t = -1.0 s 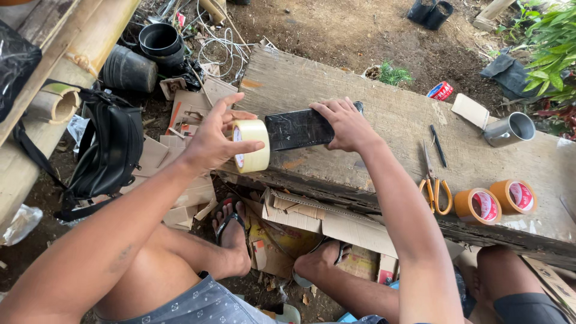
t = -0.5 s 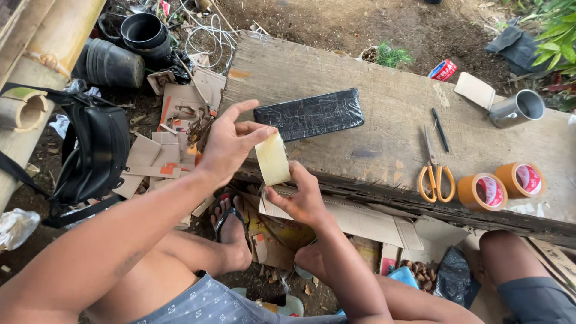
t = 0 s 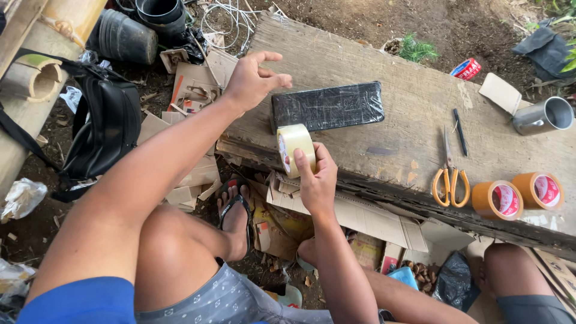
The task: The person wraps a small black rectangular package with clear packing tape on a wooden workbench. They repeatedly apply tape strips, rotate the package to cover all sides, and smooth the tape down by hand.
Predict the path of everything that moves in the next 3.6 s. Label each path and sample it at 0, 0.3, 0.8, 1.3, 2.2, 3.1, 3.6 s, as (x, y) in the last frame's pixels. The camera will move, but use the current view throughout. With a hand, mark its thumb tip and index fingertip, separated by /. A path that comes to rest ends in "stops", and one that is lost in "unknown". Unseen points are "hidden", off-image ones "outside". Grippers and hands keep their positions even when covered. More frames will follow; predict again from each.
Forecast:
clear packing tape roll: (295, 150) (294, 135) (296, 129) (294, 134) (295, 132) (299, 153) (295, 164)
left hand: (288, 82)/(281, 58) (283, 84)/(275, 69) (287, 88)/(281, 78) (286, 78)/(282, 63) (281, 101)/(266, 84) (292, 150)/(298, 92) (288, 152)/(299, 90)
right hand: (299, 150)/(296, 150) (302, 132)/(296, 133) (303, 125)/(297, 127) (303, 133)/(298, 135) (306, 129)/(300, 132) (310, 161)/(303, 163) (307, 169)/(299, 170)

